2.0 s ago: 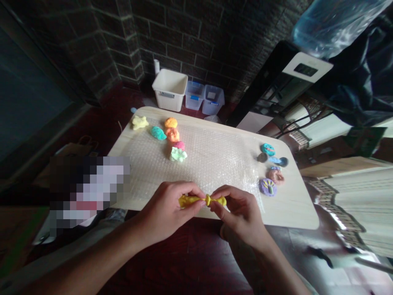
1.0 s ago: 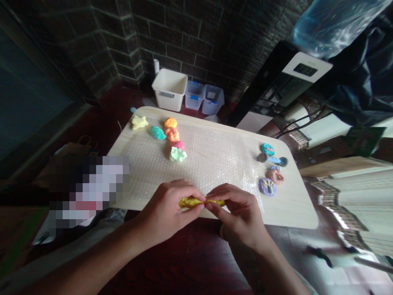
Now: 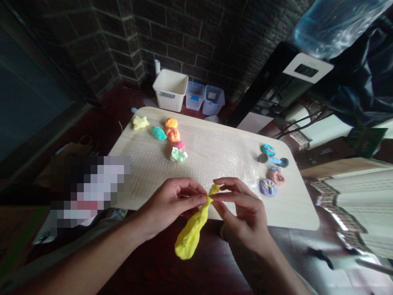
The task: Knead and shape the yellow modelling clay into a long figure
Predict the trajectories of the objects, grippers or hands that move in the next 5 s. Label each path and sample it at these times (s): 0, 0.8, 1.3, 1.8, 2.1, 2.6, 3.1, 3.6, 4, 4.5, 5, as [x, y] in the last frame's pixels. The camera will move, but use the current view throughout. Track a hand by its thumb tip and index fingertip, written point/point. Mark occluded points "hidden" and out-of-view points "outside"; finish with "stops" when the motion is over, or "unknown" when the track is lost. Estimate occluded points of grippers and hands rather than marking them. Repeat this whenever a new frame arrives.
long yellow modelling clay piece: [195, 227] [190, 230] [192, 224] [197, 228] [204, 230] [204, 224] [203, 222] [204, 217] [201, 223] [201, 231] [204, 231]
left hand: [210, 199]/[207, 197] [212, 199]/[211, 200] [209, 192]/[206, 197] [210, 195]/[207, 197] [211, 200]/[208, 200] [210, 204]/[212, 206] [209, 204]/[213, 207] [207, 204]/[213, 206] [211, 200]/[210, 198] [211, 197]/[208, 199] [210, 193]/[206, 198]

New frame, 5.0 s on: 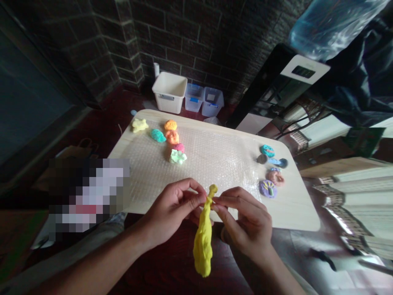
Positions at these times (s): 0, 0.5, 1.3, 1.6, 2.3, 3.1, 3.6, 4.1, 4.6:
long yellow modelling clay piece: [204, 234] [208, 208] [205, 219] [207, 224] [207, 225] [206, 229] [198, 219] [198, 216] [197, 215]
left hand: [209, 195]/[205, 200] [209, 197]/[209, 200] [209, 197]/[210, 196] [209, 196]/[210, 196] [211, 196]/[207, 197] [213, 199]/[206, 196] [213, 199]/[209, 197] stops

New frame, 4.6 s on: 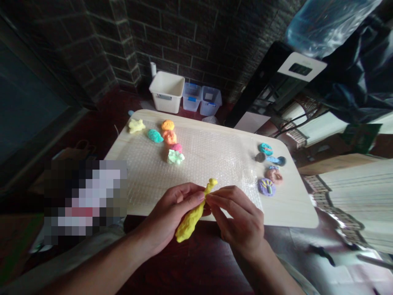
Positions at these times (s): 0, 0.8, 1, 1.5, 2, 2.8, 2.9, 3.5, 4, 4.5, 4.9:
long yellow modelling clay piece: [194, 216] [198, 214] [198, 213] [196, 210] [193, 214] [203, 198] [197, 202] stops
left hand: [209, 194]/[208, 196] [207, 191]/[211, 195] [208, 193]/[212, 192] [206, 190]/[209, 187] [207, 192]/[212, 195] [210, 200]/[205, 196] [209, 202]/[205, 198] [204, 204]/[207, 202] [205, 204]/[207, 202] [205, 207]/[206, 201] [204, 203]/[207, 197]
right hand: [213, 204]/[204, 200] [215, 202]/[206, 199] [213, 202]/[205, 197] [212, 198]/[208, 189] [216, 189]/[214, 175] [217, 195]/[213, 189] [219, 194]/[213, 183] [210, 203]/[209, 200] [212, 200]/[209, 192] [208, 205]/[203, 199] [209, 205]/[206, 201]

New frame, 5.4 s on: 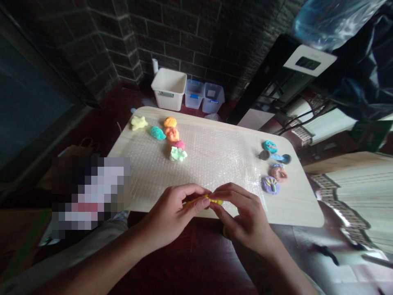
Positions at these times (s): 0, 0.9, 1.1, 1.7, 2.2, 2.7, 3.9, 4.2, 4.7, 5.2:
long yellow modelling clay piece: [198, 200] [199, 199] [199, 196] [202, 199] [210, 197] [197, 205] [199, 197] [195, 207] [198, 189] [206, 184]
left hand: [211, 200]/[215, 200] [209, 200]/[214, 197] [209, 203]/[210, 194] [203, 200]/[211, 195] [211, 196]/[215, 207] [209, 201]/[210, 206] [207, 201]/[207, 201] [207, 191]/[206, 191] [206, 175]/[200, 178] [203, 172]/[202, 165]
right hand: [214, 207]/[206, 201] [212, 206]/[208, 202] [219, 197]/[212, 187] [214, 207]/[208, 197] [218, 206]/[212, 189] [214, 204]/[205, 194] [218, 202]/[217, 195] [222, 193]/[219, 177] [197, 190]/[198, 184] [206, 176]/[201, 183]

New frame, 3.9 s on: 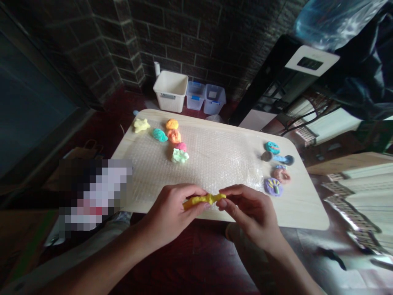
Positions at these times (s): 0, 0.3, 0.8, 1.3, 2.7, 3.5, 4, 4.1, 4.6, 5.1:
long yellow modelling clay piece: [201, 199] [197, 209] [200, 191] [208, 186] [211, 186] [209, 189] stops
left hand: [209, 203]/[209, 203] [209, 193]/[208, 193] [208, 177]/[202, 180] [205, 174]/[204, 167] [203, 190]/[204, 187] [204, 193]/[209, 193] [210, 193]/[212, 188] [211, 193]/[212, 191] [208, 191]/[209, 189] [212, 192]/[210, 190]
right hand: [221, 204]/[219, 197] [224, 195]/[221, 179] [199, 193]/[200, 186] [208, 178]/[203, 185] [211, 192]/[211, 186] [209, 197]/[209, 192] [215, 195]/[213, 191] [214, 197]/[214, 192] [213, 198]/[215, 187] [215, 197]/[217, 190]

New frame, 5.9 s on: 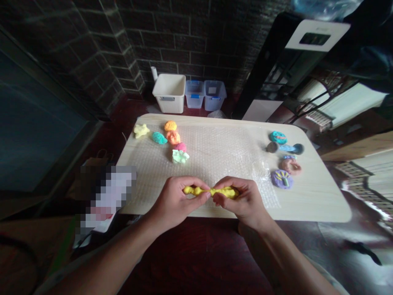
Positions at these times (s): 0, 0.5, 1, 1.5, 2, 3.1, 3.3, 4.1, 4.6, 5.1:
right hand: [214, 197]/[214, 194] [213, 195]/[212, 184] [214, 195]/[214, 189] [214, 194]/[211, 187] [215, 195]/[212, 193] [216, 192]/[212, 186] [215, 198]/[215, 191] [216, 194]/[214, 189] [216, 197]/[215, 195] [215, 193]/[212, 189]

